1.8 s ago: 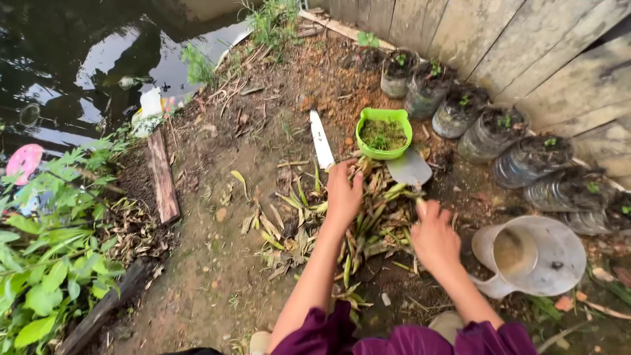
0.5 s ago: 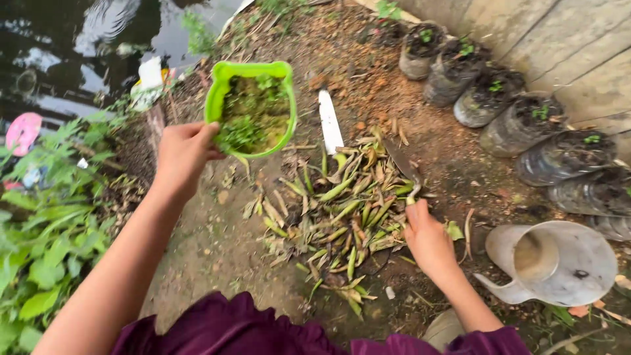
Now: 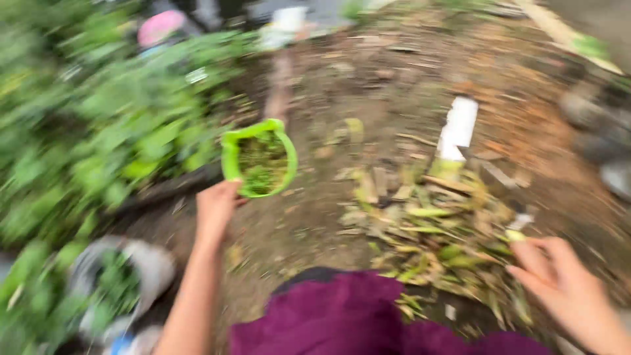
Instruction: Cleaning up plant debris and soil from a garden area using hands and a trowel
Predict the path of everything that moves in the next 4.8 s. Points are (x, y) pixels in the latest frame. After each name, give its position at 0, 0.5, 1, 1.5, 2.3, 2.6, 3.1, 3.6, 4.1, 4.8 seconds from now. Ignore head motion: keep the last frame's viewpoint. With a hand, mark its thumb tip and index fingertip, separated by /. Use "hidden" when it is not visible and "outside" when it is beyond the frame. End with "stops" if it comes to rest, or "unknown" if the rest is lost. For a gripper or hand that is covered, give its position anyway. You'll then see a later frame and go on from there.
small green pot with seedlings: (259, 159) (181, 245) (185, 246) (144, 222) hidden hidden hidden hidden hidden hidden
metal trowel with orange handle: (508, 197) (325, 181) (261, 244) (258, 239) stops
bunch of green and brown plant cuttings: (449, 229) (449, 229) (449, 229) (449, 229) (449, 229) (449, 229) (455, 233) (552, 293) hidden outside
left hand: (239, 180)/(243, 181) (198, 260)/(206, 257) (201, 260)/(208, 261) (289, 155)/(286, 139) (464, 245)/(497, 172) (443, 249)/(478, 180) (455, 296)/(489, 236) outside unknown
right hand: (515, 276)/(526, 251) (366, 224)/(354, 198) (268, 270)/(271, 253) (307, 186)/(308, 166) outside (466, 291)/(510, 294) (456, 274)/(482, 263) (528, 352)/(554, 330) unknown

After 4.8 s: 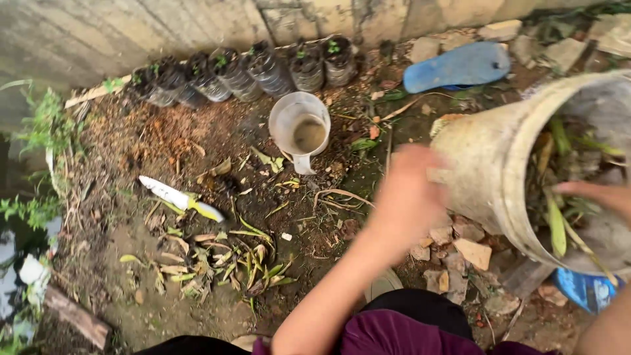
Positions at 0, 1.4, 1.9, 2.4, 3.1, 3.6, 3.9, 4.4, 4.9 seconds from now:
translucent plastic jug: (300, 126) (271, 159) (243, 204) (223, 230) (232, 224) (239, 216) (226, 187) (163, 208) (136, 253)
blue flip-flop: (456, 67) (456, 67) (456, 67) (456, 67) (456, 67) (456, 67) (456, 67) (456, 67) (506, 51)
left hand: (435, 190)/(443, 180) (304, 200)/(298, 191) (258, 222)/(249, 220) (243, 250)/(235, 255) (251, 246)/(244, 248) (258, 239)/(250, 244) (242, 212)/(229, 205) (160, 242)/(163, 225) unknown
right hand: (576, 193)/(544, 186) (289, 192)/(287, 188) (348, 151)/(342, 139) (373, 138)/(368, 128) (384, 143)/(381, 140) (468, 80)/(465, 71) (416, 97)/(421, 83) (424, 84)/(426, 86) (478, 50)/(491, 57)

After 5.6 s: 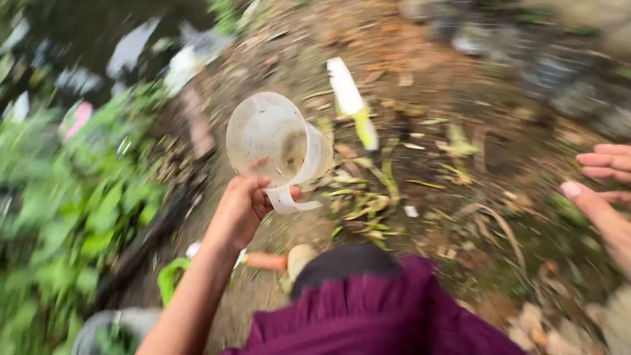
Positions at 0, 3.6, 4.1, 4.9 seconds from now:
translucent plastic jug: (278, 146) (172, 331) (172, 331) hidden
short wooden plank: (197, 122) (167, 117) (158, 134) (171, 136)
left hand: (268, 182)/(271, 167) (193, 145)/(186, 151) (187, 163)/(181, 170) (231, 152)/(219, 148)
right hand: (567, 182)/(592, 148) (348, 224)/(353, 231) unknown

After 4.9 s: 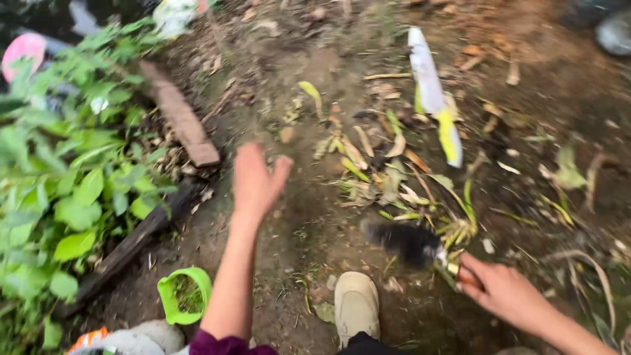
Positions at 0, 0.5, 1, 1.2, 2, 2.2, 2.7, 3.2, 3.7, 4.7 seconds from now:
metal trowel with orange handle: (419, 249) (620, 156) (427, 70) (423, 106) (524, 208) (548, 175) (476, 149) (526, 119) (529, 175) (450, 335)
knife with yellow and grey handle: (434, 97) (434, 97) (434, 97) (434, 97) (438, 98) (434, 69) (382, 47) (381, 57) stops
loose leaf and stem scraps: (404, 187) (431, 205) (475, 221) (495, 234) (495, 234) (495, 234) (495, 234) (495, 234) (506, 243) (584, 200)
left hand: (284, 159)/(265, 150) (404, 201)/(397, 132) (484, 256)/(499, 223) (452, 219)/(448, 197) (476, 149)/(456, 158) (446, 119)/(442, 132) (333, 95)/(337, 88) (380, 159)/(360, 139) (430, 195)/(437, 180) (351, 168)/(347, 156)
right hand: (462, 289)/(461, 277) (621, 213)/outside (475, 108)/(456, 94) (477, 132)/(456, 113) (584, 240)/(557, 219) (605, 216)/(588, 185) (523, 163)/(507, 151) (552, 159)/(548, 137) (569, 213)/(555, 184) outside

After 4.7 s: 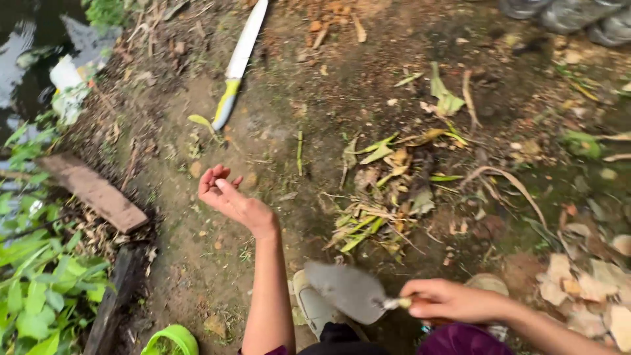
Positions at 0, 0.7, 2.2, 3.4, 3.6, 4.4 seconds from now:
metal trowel with orange handle: (360, 296) (508, 196) (524, 212) (517, 213) stops
left hand: (219, 183)/(212, 173) (307, 171)/(298, 160) (572, 184)/(562, 137) (550, 170)/(538, 139) (536, 175)/(525, 145) (528, 167)/(517, 137)
right hand: (411, 312)/(406, 310) (570, 247)/(546, 231) (550, 244)/(535, 220) outside outside outside

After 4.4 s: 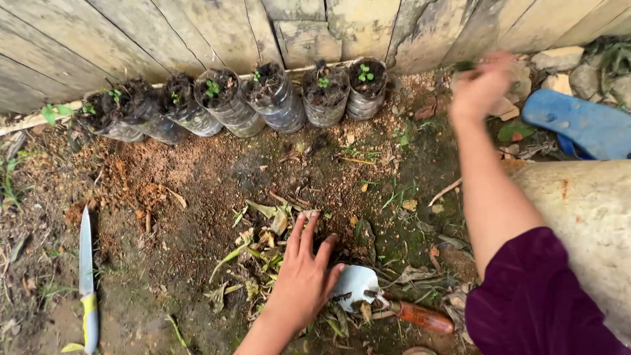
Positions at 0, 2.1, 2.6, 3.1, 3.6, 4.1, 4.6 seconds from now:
metal trowel with orange handle: (380, 298) (380, 298) (380, 298) (380, 298) (380, 298) (368, 272) (408, 191)
large dirty white bucket: (582, 227) (582, 227) (617, 238) (341, 183) (110, 246) (83, 269) (66, 286)
bunch of green and brown plant cuttings: hidden outside (586, 243) (287, 255) (94, 303) (82, 304) (83, 298)
left hand: (346, 265)/(332, 235) (472, 327)/(451, 274) (493, 296)/(483, 265) outside/(128, 350) outside/(17, 337) outside outside/(105, 351)

